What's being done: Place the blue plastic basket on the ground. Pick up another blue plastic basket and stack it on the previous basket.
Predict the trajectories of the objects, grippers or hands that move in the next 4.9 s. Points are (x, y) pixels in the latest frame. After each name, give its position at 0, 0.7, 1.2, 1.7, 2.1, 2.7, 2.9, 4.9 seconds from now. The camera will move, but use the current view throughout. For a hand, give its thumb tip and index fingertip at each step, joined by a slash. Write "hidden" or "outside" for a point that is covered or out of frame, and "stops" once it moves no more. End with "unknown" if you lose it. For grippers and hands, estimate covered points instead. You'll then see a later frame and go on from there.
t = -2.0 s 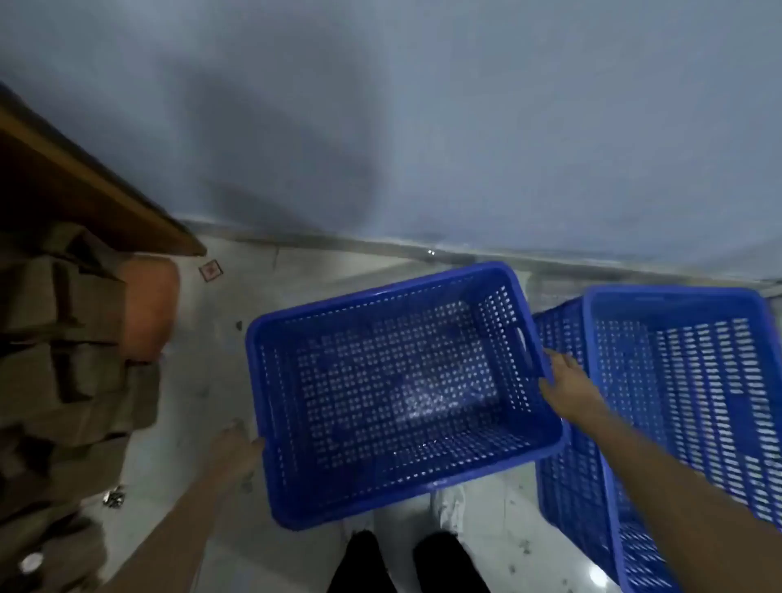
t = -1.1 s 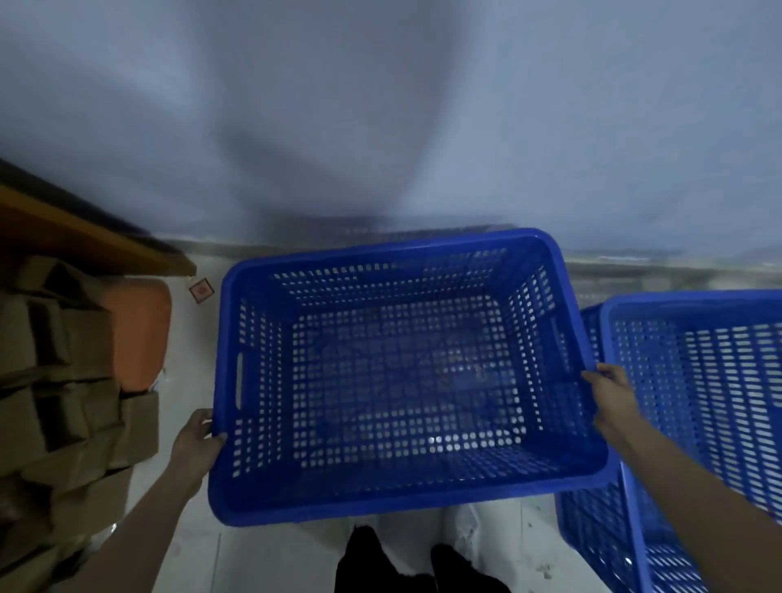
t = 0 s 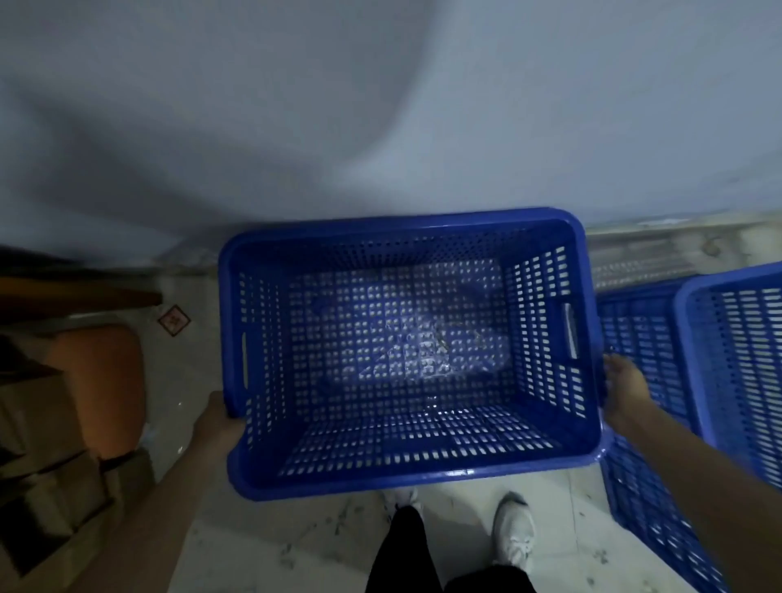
blue plastic basket: (409, 345) (383, 329) (383, 329) (383, 329) (383, 329) (383, 329) (383, 329) hidden
blue plastic basket: (709, 403) (709, 403) (709, 403) (704, 404) (680, 410) outside outside (420, 358)
left hand: (253, 417)/(241, 407) (575, 424)/(556, 428) outside (728, 448)/(682, 430) (697, 449)/(681, 443) outside outside outside/(401, 581)
right hand: (605, 358)/(581, 364) outside outside outside outside outside outside (523, 125)/(494, 50)

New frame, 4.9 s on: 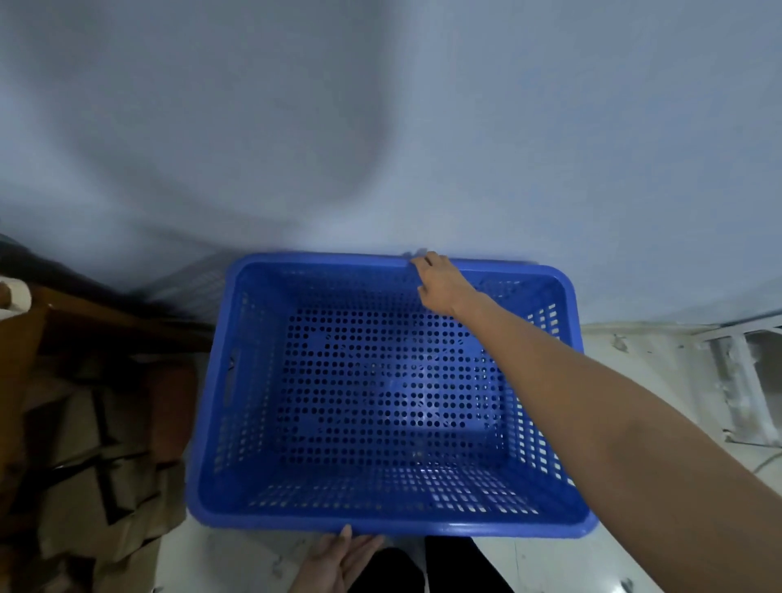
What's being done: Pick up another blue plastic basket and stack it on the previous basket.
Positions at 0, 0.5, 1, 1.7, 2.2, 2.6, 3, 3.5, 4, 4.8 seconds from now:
left hand: (351, 475)/(362, 459) (313, 518)/(312, 509) unknown
right hand: (423, 283)/(416, 256) (580, 418)/(591, 388) (588, 493)/(591, 487) (596, 498)/(596, 499) (590, 495)/(595, 499) unknown

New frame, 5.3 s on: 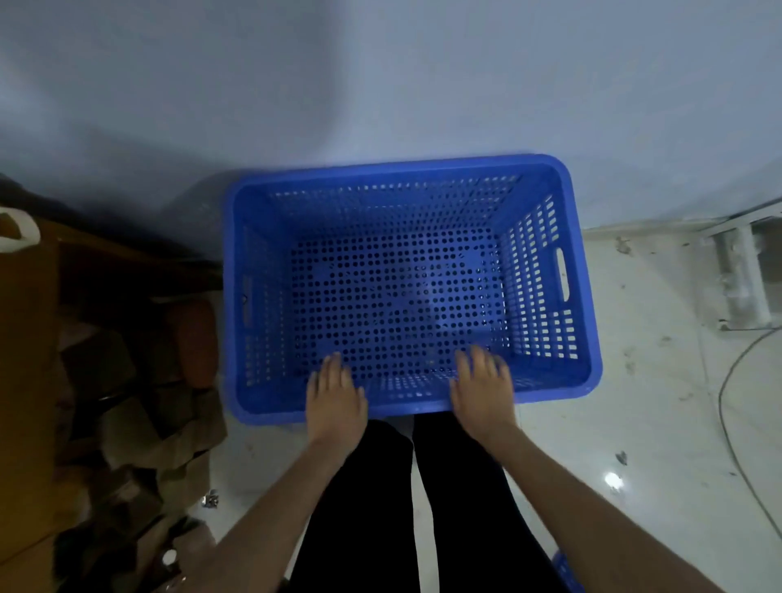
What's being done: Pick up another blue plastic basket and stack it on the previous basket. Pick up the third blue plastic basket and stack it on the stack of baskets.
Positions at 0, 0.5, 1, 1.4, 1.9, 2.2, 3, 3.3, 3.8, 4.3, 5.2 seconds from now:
blue plastic basket: (565, 572) (565, 572) (565, 572) (565, 572) (565, 572) (565, 572) (565, 572) (565, 572) outside outside outside
left hand: (361, 382)/(342, 358) (360, 386)/(350, 390) (290, 395)/(282, 403) (300, 381)/(288, 395) (437, 328)/(416, 331) (542, 431)/(535, 447) outside outside outside outside outside
right hand: (456, 385)/(466, 361) (442, 386)/(449, 389) (524, 374)/(533, 382) (526, 375)/(531, 371) (647, 493)/(653, 479) outside outside outside outside outside outside

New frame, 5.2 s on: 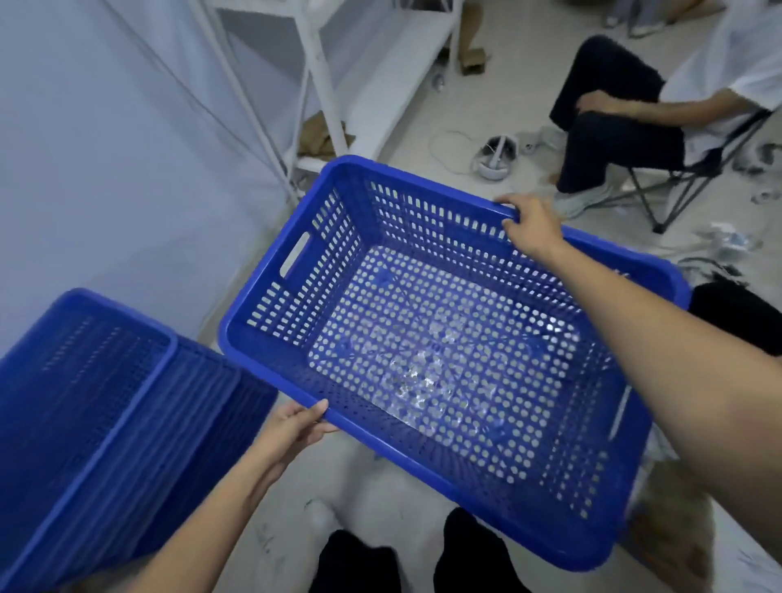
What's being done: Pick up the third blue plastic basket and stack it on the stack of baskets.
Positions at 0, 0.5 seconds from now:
blue plastic basket: (450, 357) (235, 309)
left hand: (326, 404)/(331, 408) (3, 429)/(29, 440)
right hand: (507, 223)/(495, 202) (183, 113)/(162, 92)

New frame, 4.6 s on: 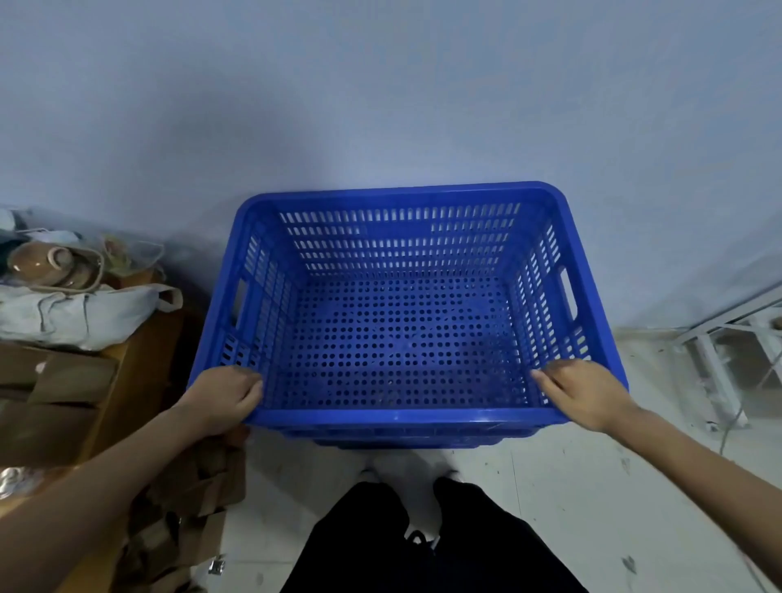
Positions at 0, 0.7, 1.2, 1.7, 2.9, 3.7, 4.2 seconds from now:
left hand: (267, 380)/(253, 400) (272, 366)/(259, 374) (256, 247)/(233, 249) (323, 218)/(289, 191) (326, 226)/(319, 190) (229, 305)/(224, 313) (230, 300)/(222, 307)
right hand: (533, 371)/(557, 394) (541, 357)/(551, 365) (545, 238)/(567, 207) (483, 223)/(505, 181) (469, 234)/(479, 177) (564, 295)/(585, 260) (565, 293)/(586, 278)

